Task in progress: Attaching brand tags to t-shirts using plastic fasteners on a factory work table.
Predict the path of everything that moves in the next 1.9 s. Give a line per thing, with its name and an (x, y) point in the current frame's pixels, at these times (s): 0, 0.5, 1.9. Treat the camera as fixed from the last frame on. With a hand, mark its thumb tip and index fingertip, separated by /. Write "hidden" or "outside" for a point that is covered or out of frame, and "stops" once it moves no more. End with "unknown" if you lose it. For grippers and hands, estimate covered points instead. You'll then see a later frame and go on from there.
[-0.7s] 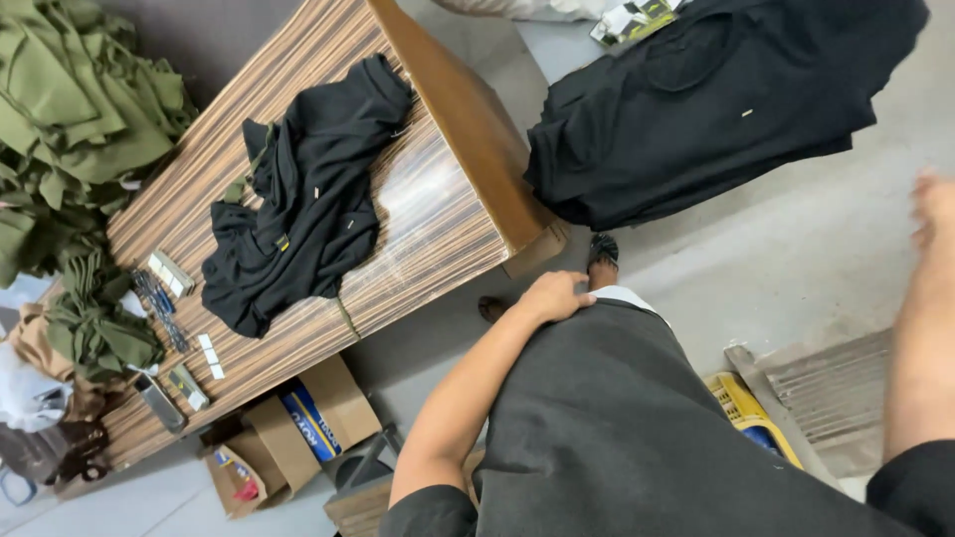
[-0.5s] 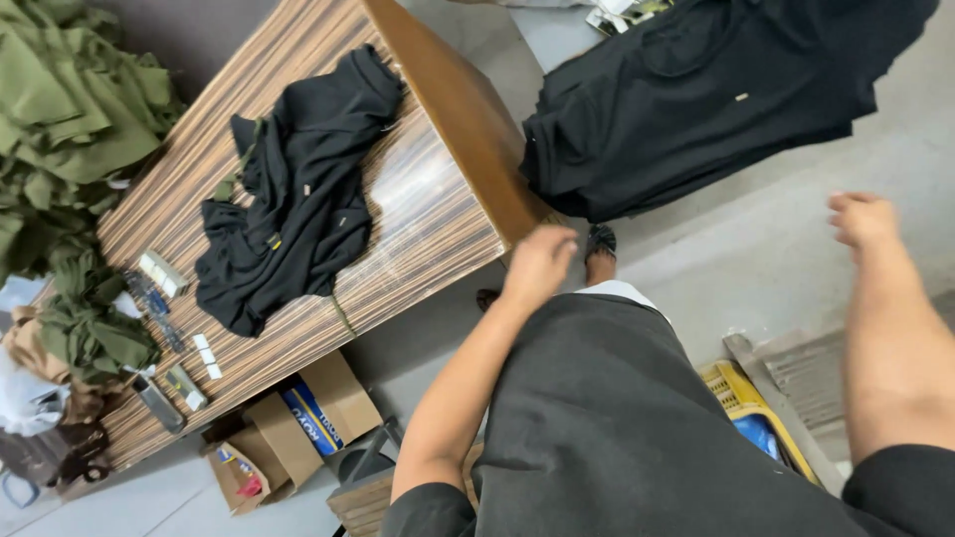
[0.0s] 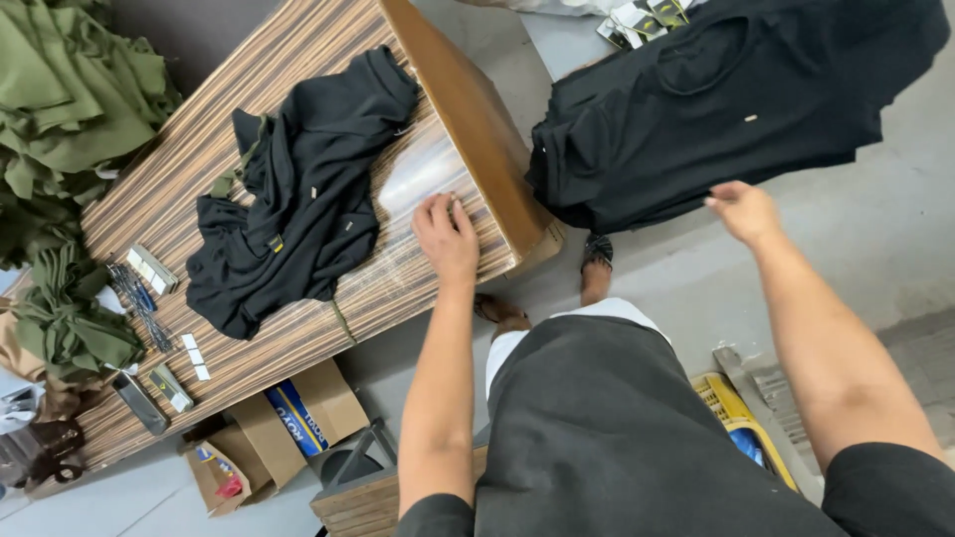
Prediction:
left hand: (453, 203)/(448, 196) (459, 197)/(452, 184) (453, 186)/(451, 175)
right hand: (706, 200)/(712, 192) (556, 173)/(539, 133) outside

